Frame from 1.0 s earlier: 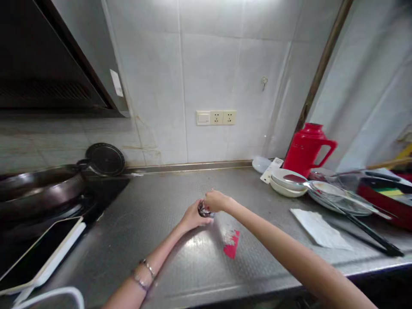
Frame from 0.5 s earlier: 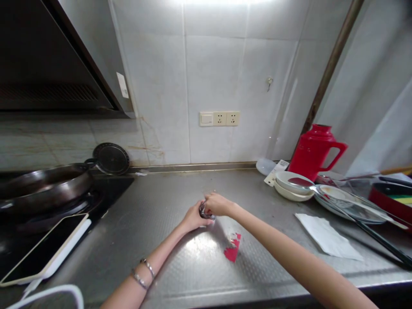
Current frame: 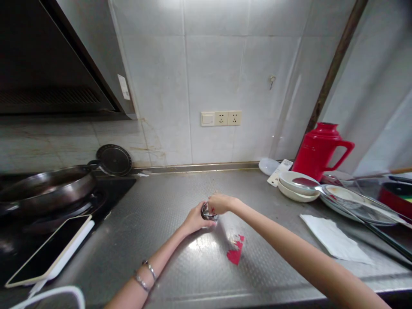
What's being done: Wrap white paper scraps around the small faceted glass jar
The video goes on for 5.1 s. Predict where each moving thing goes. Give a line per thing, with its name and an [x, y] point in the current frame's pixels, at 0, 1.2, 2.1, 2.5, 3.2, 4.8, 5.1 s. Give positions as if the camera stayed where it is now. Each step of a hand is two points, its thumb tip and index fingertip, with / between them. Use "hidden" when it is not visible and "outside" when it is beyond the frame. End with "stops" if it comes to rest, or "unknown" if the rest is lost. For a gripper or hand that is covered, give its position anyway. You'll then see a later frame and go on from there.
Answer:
small faceted glass jar: [209, 212] [208, 214] [206, 205] [208, 207] [208, 207] [203, 201] [206, 203]
small white paper scrap: [207, 209] hidden [205, 203] [206, 206] [207, 206] [202, 202] [206, 206]
left hand: [214, 225]/[210, 205] [214, 226]/[210, 206] [208, 213]/[205, 197] [210, 219]/[207, 196] [214, 219]/[207, 196] [196, 191]/[208, 197] [196, 189]/[208, 191]
right hand: [212, 212]/[214, 213] [211, 213]/[212, 214] [208, 212]/[207, 217] [218, 218]/[214, 218] [215, 218]/[214, 218] [204, 214]/[202, 210] [213, 213]/[210, 212]

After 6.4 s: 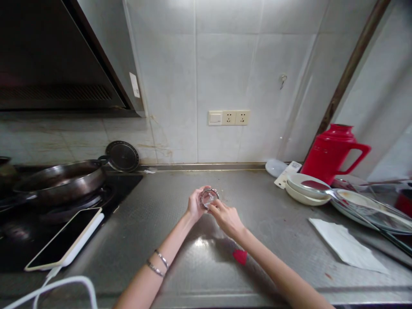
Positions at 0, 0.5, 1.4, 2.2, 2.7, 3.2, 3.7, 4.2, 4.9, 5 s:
small faceted glass jar: [209, 198] [207, 202] [211, 198] [212, 199] [213, 200] [211, 207] [212, 203] [208, 205] [207, 199] [209, 198]
right hand: [210, 212]/[208, 209] [215, 206]/[213, 207] [213, 212]/[209, 208] [216, 215]/[210, 209] [215, 213]/[212, 210] [221, 215]/[218, 215] [212, 218]/[208, 214] [219, 216]/[213, 215] [209, 213]/[203, 206] [210, 210]/[205, 205]

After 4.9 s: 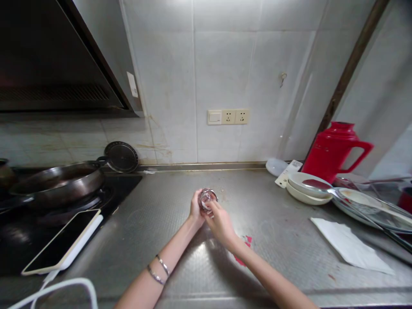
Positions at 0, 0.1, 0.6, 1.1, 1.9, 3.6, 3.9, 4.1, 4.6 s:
small white paper scrap: [205, 203] [208, 203] [213, 207] [209, 204] [213, 206] [206, 201] [209, 209] [212, 206] [205, 202]
left hand: [202, 189]/[210, 192] [202, 189]/[211, 190] [211, 192]/[215, 199] [206, 190]/[215, 196] [210, 192]/[215, 196] [201, 187]/[211, 188] unknown
right hand: [209, 213]/[203, 207] [211, 211]/[205, 206] [221, 211]/[218, 213] [212, 214]/[207, 208] [222, 213]/[218, 213] [209, 210]/[205, 206] [218, 213]/[217, 214] [220, 209]/[219, 211] [206, 211]/[204, 206]

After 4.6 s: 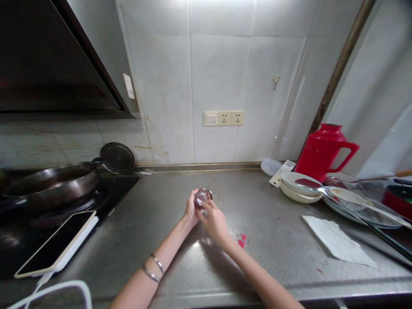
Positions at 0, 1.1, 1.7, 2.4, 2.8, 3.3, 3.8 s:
small white paper scrap: [200, 202] [202, 206] [206, 207] [204, 203] [206, 208] [201, 205] [204, 208]
right hand: [202, 211]/[199, 206] [205, 214]/[201, 212] [214, 211]/[211, 213] [205, 211]/[203, 211] [213, 211]/[210, 211] [203, 214]/[200, 212] [212, 213]/[210, 214]

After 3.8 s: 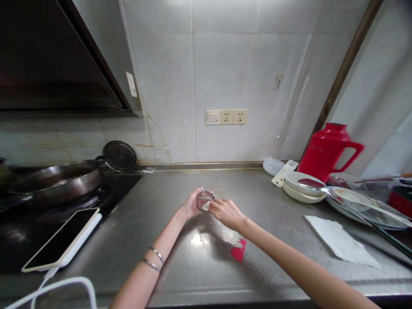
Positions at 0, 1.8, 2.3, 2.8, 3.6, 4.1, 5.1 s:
small faceted glass jar: [205, 201] [210, 214] [208, 204] [208, 202] [206, 198] [207, 209] [210, 210]
small white paper scrap: [206, 206] [209, 212] [209, 202] [213, 212] [221, 183] [218, 188] [211, 200]
left hand: [203, 189]/[211, 193] [215, 199]/[219, 216] [206, 190]/[213, 198] [203, 190]/[210, 198] [201, 186]/[212, 191] [206, 195]/[214, 208] [206, 198]/[218, 210]
right hand: [215, 212]/[212, 213] [215, 209]/[214, 212] [222, 216]/[218, 217] [210, 218]/[204, 216] [223, 185]/[222, 185] [210, 197]/[203, 196] [220, 205]/[210, 203]

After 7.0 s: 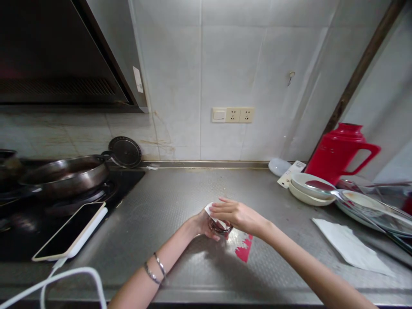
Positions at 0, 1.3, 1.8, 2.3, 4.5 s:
small faceted glass jar: [220, 223] [212, 205] [216, 205] [218, 214] [213, 205]
small white paper scrap: [209, 209] [220, 208] [207, 212] [218, 201] [222, 209]
left hand: [222, 205]/[227, 221] [206, 195]/[218, 201] [208, 195]/[218, 205] [213, 196]/[226, 214] [207, 194]/[218, 200]
right hand: [220, 223]/[207, 218] [231, 221]/[217, 209] [219, 222]/[204, 217] [232, 207]/[217, 208] [233, 220]/[218, 215]

